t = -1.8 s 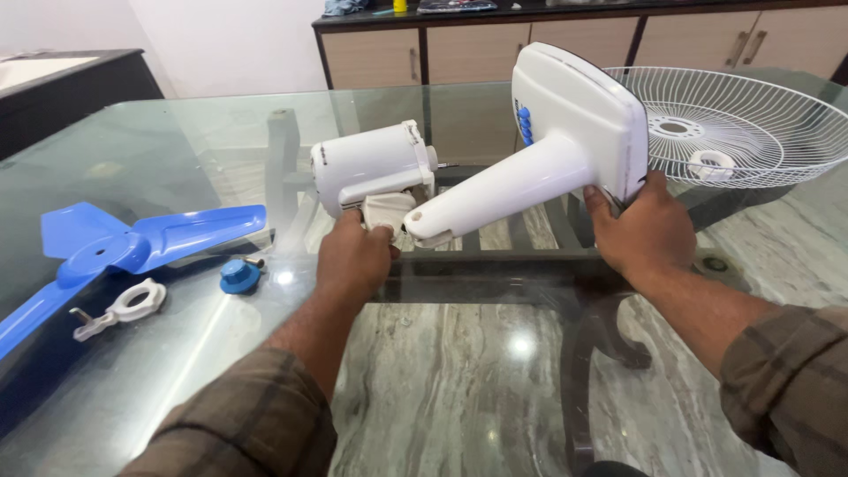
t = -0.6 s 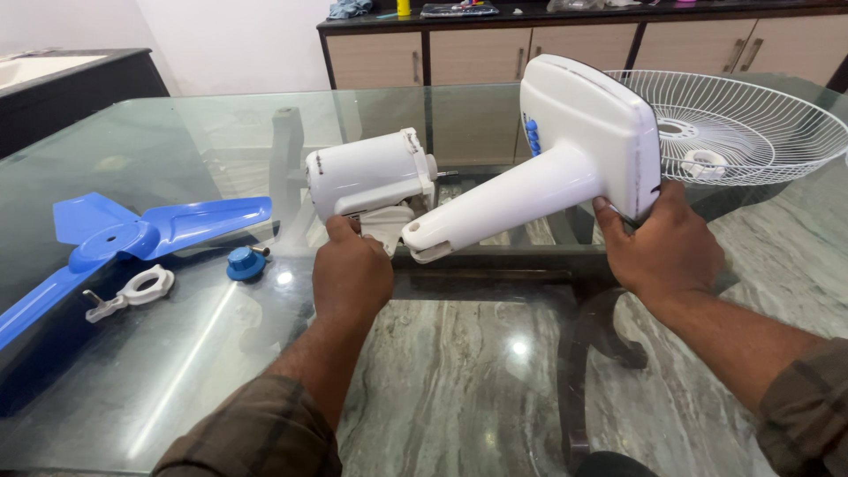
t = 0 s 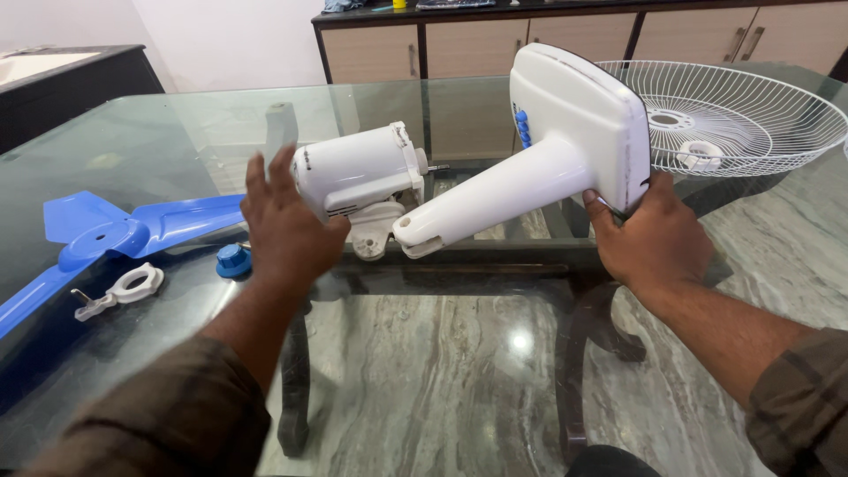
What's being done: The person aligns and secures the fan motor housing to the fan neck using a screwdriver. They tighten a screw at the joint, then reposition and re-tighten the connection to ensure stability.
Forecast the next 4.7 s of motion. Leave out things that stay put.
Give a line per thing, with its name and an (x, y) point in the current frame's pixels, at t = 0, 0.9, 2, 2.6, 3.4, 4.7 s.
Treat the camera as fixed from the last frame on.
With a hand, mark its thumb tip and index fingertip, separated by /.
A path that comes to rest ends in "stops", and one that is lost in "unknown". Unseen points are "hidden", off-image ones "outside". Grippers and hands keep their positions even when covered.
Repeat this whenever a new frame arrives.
white fan motor housing: (358, 170) (337, 175) (325, 198) (321, 205) stops
left hand: (344, 223)/(290, 151) (353, 206)/(287, 163) (366, 252)/(269, 187) (249, 252)/(195, 215) (258, 269)/(262, 258) (468, 271)/(461, 270)
right hand: (586, 198)/(640, 193) (592, 198)/(647, 189) (582, 211)/(643, 194) (575, 222)/(616, 238) (554, 249)/(589, 254) (515, 275)/(528, 248)

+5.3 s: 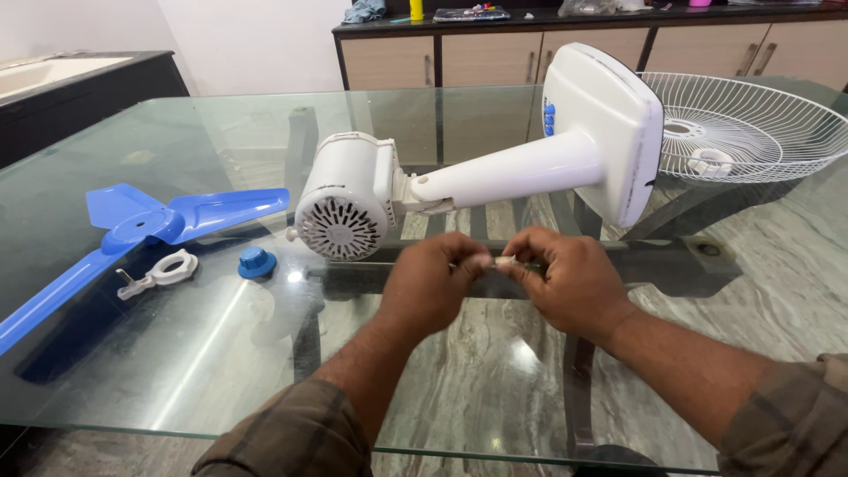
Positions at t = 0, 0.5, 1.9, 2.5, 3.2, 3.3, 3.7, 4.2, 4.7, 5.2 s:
white fan motor housing: (348, 195) (350, 195) (361, 211) (363, 211) (367, 213) (368, 212) (359, 201) (359, 205) (368, 213) (368, 215)
white fan base with neck: (580, 155) (581, 154) (598, 159) (596, 159) (599, 159) (600, 157) (598, 152) (604, 152) (614, 152) (613, 153)
metal screw: (494, 261) (512, 245) (531, 229) (672, 180) (631, 214) (633, 214) (630, 216) (633, 215) (646, 217) (644, 216)
green screwdriver: hidden hidden (561, 238) (612, 223) (666, 206) (669, 206) (664, 205) (669, 206) (686, 208) (685, 207)
left hand: (485, 258)/(480, 259) (403, 179)/(432, 200) (443, 220)/(463, 238) (339, 186)/(340, 227) (364, 174)/(368, 218) (362, 174)/(372, 219) (355, 189)/(354, 222) (373, 223)/(346, 204) (393, 253)/(325, 194) (396, 250)/(301, 185)
right hand: (500, 266)/(508, 261) (512, 250)/(526, 245) (525, 227)/(549, 226) (697, 168)/(700, 198) (653, 188)/(661, 206) (653, 188)/(662, 209) (648, 186)/(655, 205) (653, 185)/(656, 204) (667, 188)/(655, 211) (670, 188)/(657, 215)

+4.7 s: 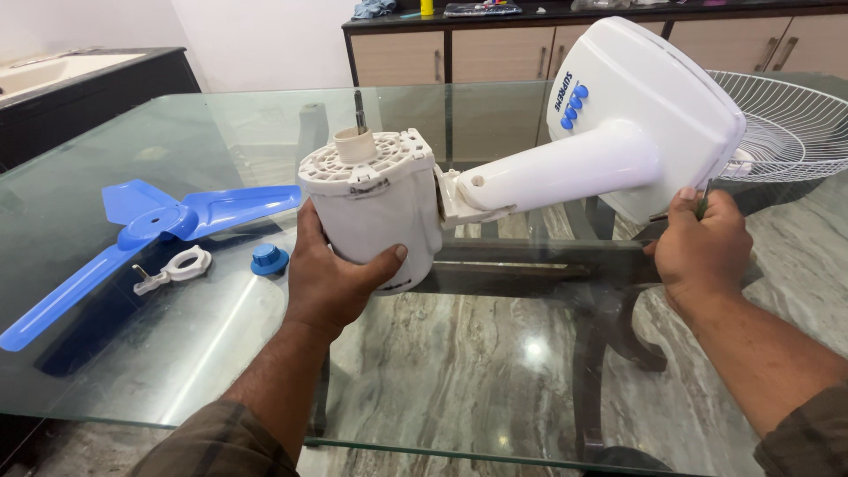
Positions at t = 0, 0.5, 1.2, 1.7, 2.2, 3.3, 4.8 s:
white fan base with neck: (625, 150) (625, 150) (618, 152) (624, 152) (631, 156) (628, 146) (610, 142)
metal screw: (659, 216) (657, 215) (649, 216) (661, 216) (701, 209) (491, 191) (485, 192)
green screwdriver: (701, 207) (700, 206) (691, 203) (707, 205) (751, 212) (534, 193) hidden
left hand: (399, 253)/(331, 192) (402, 249)/(307, 183) (402, 233)/(334, 249) (448, 207)/(463, 216) (452, 216)/(465, 219) (449, 217)/(467, 212) (446, 214)/(462, 209)
right hand: (681, 186)/(668, 210) (684, 187)/(671, 214) (672, 187)/(673, 214) (687, 185)/(672, 212) (747, 184)/(716, 201) (483, 196)/(499, 190) (528, 232)/(511, 184)

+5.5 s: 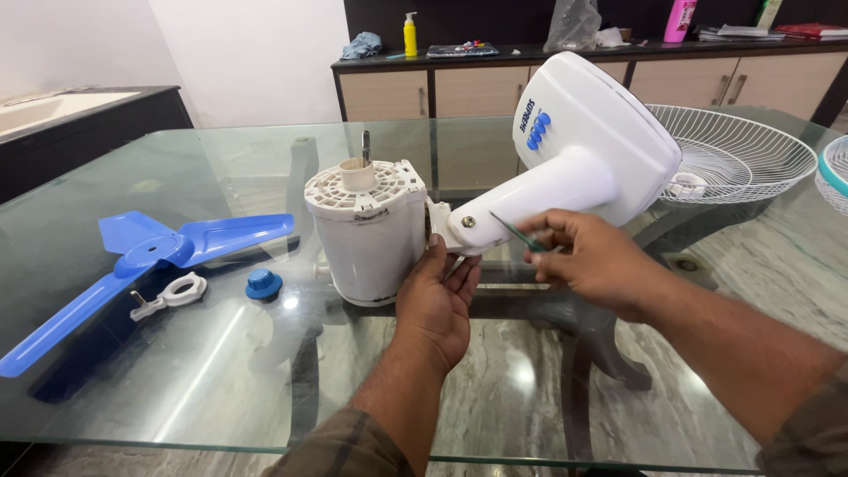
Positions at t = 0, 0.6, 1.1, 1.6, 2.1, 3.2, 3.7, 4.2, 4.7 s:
white fan base with neck: (586, 174) (592, 144) (589, 112) (598, 118) (599, 125) (601, 114) (620, 121) (609, 108) (607, 105)
green screwdriver: (533, 244) (543, 190) (520, 152) (508, 163) (506, 162) (490, 174) stops
right hand: (534, 263)/(518, 240) (534, 202)/(528, 188) (513, 159)/(507, 147) (499, 164)/(509, 138) (496, 171)/(508, 120) (502, 144)/(497, 127) (495, 155)/(506, 135) (492, 148)/(495, 139) (496, 147)/(496, 126)

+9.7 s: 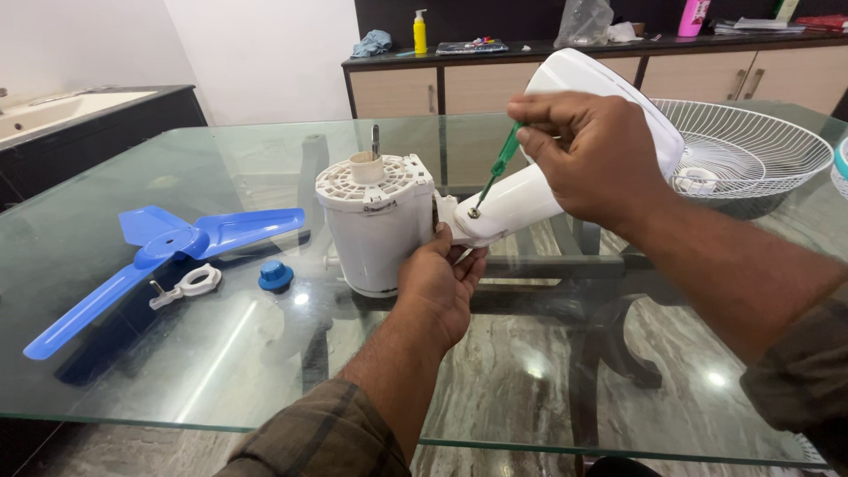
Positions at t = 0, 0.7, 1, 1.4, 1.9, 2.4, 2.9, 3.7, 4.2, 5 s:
white fan base with neck: (619, 94) (616, 96) (622, 93) (619, 95) (617, 94) (616, 100) (611, 100) (623, 103) (622, 96) (617, 117)
left hand: (442, 226)/(459, 231) (441, 226)/(459, 229) (441, 226)/(458, 231) (444, 225)/(461, 231) (444, 226)/(462, 232) (444, 226)/(461, 232) (443, 228)/(460, 233) (468, 211)/(463, 231) (468, 216)/(464, 234) (443, 234)/(453, 258)
right hand: (516, 136)/(514, 122) (508, 146)/(511, 128) (510, 147)/(520, 129) (507, 149)/(516, 135) (507, 142)/(517, 130) (513, 142)/(511, 126) (507, 152)/(510, 134) (519, 146)/(522, 128) (505, 144)/(515, 132) (497, 159)/(516, 122)

